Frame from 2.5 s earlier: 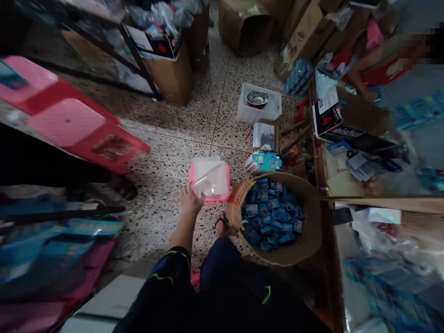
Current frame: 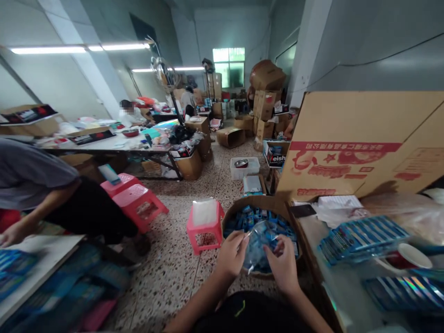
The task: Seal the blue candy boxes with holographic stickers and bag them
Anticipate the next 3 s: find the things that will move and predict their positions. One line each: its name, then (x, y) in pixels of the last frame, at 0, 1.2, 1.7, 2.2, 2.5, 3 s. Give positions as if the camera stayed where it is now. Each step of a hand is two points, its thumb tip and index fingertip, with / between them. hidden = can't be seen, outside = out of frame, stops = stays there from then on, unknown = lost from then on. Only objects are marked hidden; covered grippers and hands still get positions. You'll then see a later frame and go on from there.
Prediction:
clear plastic bag: (259, 246) (269, 229) (302, 254) (280, 257) (283, 241) (287, 248)
left hand: (248, 241)/(253, 240) (258, 251)/(271, 252) (280, 226)/(288, 229) (283, 243)/(288, 247) (281, 245)/(292, 249) (276, 232)/(281, 237)
right hand: (267, 246)/(271, 249) (280, 222)/(277, 213) (281, 247)/(275, 232) (288, 251)/(280, 244) (285, 250)/(279, 244) (314, 261)/(305, 255)

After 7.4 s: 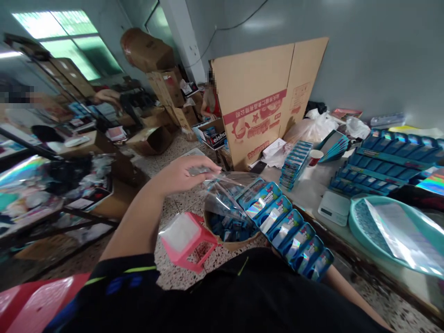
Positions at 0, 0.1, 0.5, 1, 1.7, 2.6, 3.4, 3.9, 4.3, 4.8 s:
clear plastic bag: (223, 190) (221, 189) (237, 167) (235, 155) (227, 153) (256, 155) (274, 158) (277, 161) (279, 157) (276, 156)
tray of blue candy boxes: hidden hidden (268, 217) (252, 222) (249, 222) (265, 222) (281, 221) (283, 216) (284, 215) (281, 213)
left hand: (213, 175)/(222, 170) (217, 173)/(229, 161) (225, 169)/(231, 171) (233, 165)/(237, 170) (215, 177)/(213, 172) (250, 189)/(253, 182) (266, 189)/(274, 184) (271, 183)/(279, 178) (277, 185)/(283, 183) (274, 189)/(255, 167)

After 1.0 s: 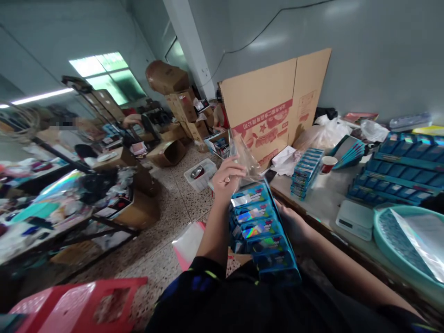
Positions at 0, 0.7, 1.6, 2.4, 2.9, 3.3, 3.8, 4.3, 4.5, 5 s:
clear plastic bag: (243, 165) (235, 163) (263, 164) (281, 166) (285, 169) (287, 166) (284, 165) (277, 169) (279, 175) (278, 192)
tray of blue candy boxes: (262, 231) (259, 231) (275, 231) (292, 230) (294, 225) (295, 224) (291, 223) (287, 226) (286, 228) (280, 225)
left hand: (241, 174)/(245, 179) (224, 186)/(223, 182) (259, 197)/(260, 191) (274, 197)/(281, 192) (280, 191)/(287, 186) (285, 194)/(291, 191) (283, 198)/(263, 176) (274, 200)/(265, 200) (274, 204)/(269, 211) (270, 230)/(266, 231)
right hand: (280, 206)/(261, 201) (271, 203)/(265, 191) (286, 201)/(286, 195) (310, 194)/(310, 201) (307, 191)/(309, 195) (304, 193)/(307, 195) (304, 194)/(306, 185) (301, 197)/(300, 188) (300, 202)/(300, 192) (300, 233)/(297, 221)

